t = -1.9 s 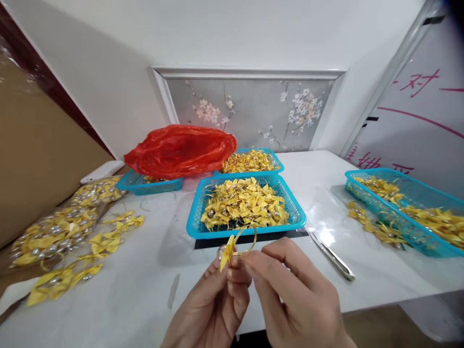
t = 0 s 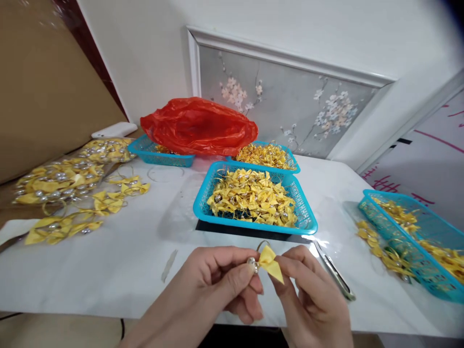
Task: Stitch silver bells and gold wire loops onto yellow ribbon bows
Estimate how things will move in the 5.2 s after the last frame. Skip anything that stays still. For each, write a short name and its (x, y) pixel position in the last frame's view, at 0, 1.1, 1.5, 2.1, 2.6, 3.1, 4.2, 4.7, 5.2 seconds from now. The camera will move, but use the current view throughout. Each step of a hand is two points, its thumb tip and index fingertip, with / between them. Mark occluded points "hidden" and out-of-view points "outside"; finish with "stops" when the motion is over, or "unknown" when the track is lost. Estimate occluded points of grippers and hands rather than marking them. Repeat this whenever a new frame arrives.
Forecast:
yellow ribbon bow with silver bell and gold loop: (268, 262) (276, 268) (278, 270) (276, 275) (279, 279) (274, 268) (260, 254) (196, 226) (243, 273)
left hand: (263, 265)/(267, 286) (269, 254)/(266, 265) (272, 256)/(268, 271) (274, 261)/(266, 279) (277, 263)/(270, 276) (280, 272)/(271, 270) (264, 255)/(260, 257) (194, 230)/(192, 225) (227, 273)/(241, 270)
right hand: (277, 270)/(264, 272) (276, 273)/(266, 274) (278, 275)/(267, 276) (284, 276)/(272, 278) (278, 276)/(269, 282) (270, 272)/(269, 271) (273, 306)/(266, 317) unknown

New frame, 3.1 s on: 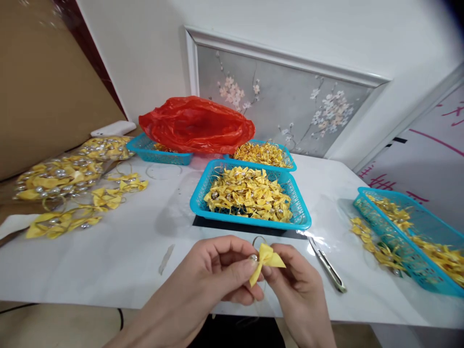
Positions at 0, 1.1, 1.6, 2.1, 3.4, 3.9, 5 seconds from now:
yellow ribbon bow with silver bell and gold loop: (264, 259) (251, 246) (191, 221) (234, 264) (229, 268) (230, 275) (234, 262)
left hand: (268, 262)/(261, 260) (255, 248)/(252, 249) (189, 225)/(188, 220) (220, 264)/(233, 261) (224, 282)/(228, 267) (224, 288)/(230, 273) (225, 271)/(239, 271)
right hand: (261, 263)/(260, 263) (261, 293)/(253, 302) unknown

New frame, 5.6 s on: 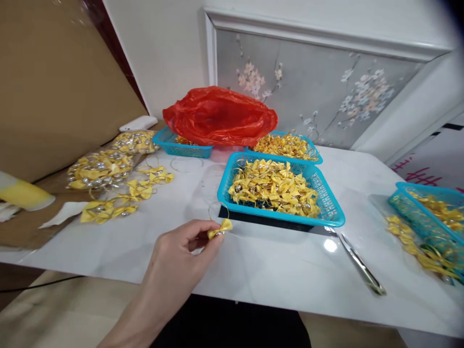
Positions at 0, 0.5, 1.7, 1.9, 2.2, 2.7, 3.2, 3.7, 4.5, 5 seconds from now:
yellow ribbon bow with silver bell and gold loop: (220, 229) (258, 254) (256, 254) (257, 255) (257, 254) (258, 254) (259, 255) (259, 257) (266, 254) (273, 261)
left hand: (223, 237)/(223, 232) (251, 259)/(262, 247) (254, 263)/(256, 246) (255, 262)/(257, 247) (256, 260)/(257, 246) (255, 263)/(257, 248) (254, 261)/(257, 245) (254, 261)/(250, 249) (254, 258)/(262, 251) (257, 266)/(272, 261)

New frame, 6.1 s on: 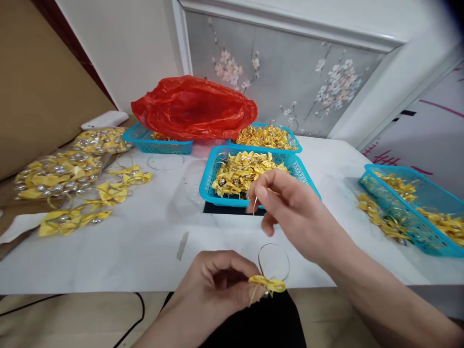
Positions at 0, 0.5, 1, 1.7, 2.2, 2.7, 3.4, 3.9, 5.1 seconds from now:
yellow ribbon bow with silver bell and gold loop: (267, 284) (255, 298) (251, 291) (247, 292) (241, 282) (240, 261) (237, 253) (239, 258) (244, 270)
sewing needle with thread: (255, 204) hidden hidden (253, 250) (247, 235) hidden hidden hidden hidden
left hand: (268, 288)/(265, 290) (243, 308)/(240, 290) (245, 296)/(246, 276) (248, 297)/(247, 275) (246, 287)/(241, 281) (229, 267)/(240, 271) (244, 254)/(241, 252) (239, 250)/(238, 238) (246, 275)/(241, 236)
right hand: (255, 191)/(258, 203) (340, 138)/(348, 142) (360, 164)/(364, 156) (257, 240)/(264, 254) (251, 230)/(259, 245) (251, 246)/(256, 263) (239, 242)/(246, 256) (237, 245)/(244, 258) (239, 252)/(246, 269)

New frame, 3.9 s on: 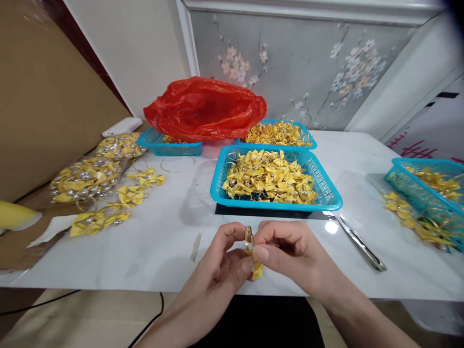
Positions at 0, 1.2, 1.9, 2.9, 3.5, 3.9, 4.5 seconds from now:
yellow ribbon bow with silver bell and gold loop: (254, 263) (260, 277) (257, 274) (249, 262) (258, 255) (252, 259) (250, 259)
sewing needle with thread: hidden hidden hidden (265, 249) (253, 267) (248, 297) (270, 267)
left hand: (253, 253)/(252, 241) (262, 281)/(255, 240) (262, 259)/(260, 274) (242, 257)/(253, 264) (244, 258)/(258, 266) (251, 262)/(259, 271) (236, 260)/(253, 270)
right hand: (251, 250)/(259, 263) (254, 258)/(261, 275) (256, 258)/(260, 272) (266, 244)/(274, 264) (259, 274)/(254, 295) (258, 294)/(252, 312) (275, 256)/(268, 281)

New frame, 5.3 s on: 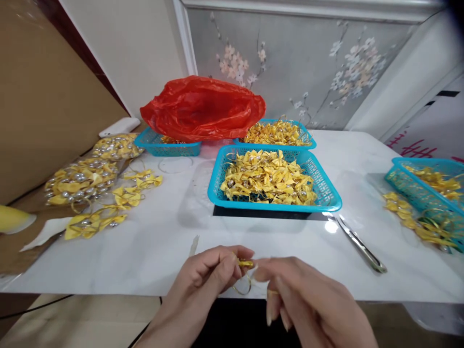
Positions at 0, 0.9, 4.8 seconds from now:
yellow ribbon bow with silver bell and gold loop: (245, 265) (245, 266) (219, 258)
left hand: (238, 252)/(250, 271) (242, 254)/(242, 278) (217, 256)/(216, 256)
right hand: (276, 281)/(252, 267) (257, 264)/(244, 260) unknown

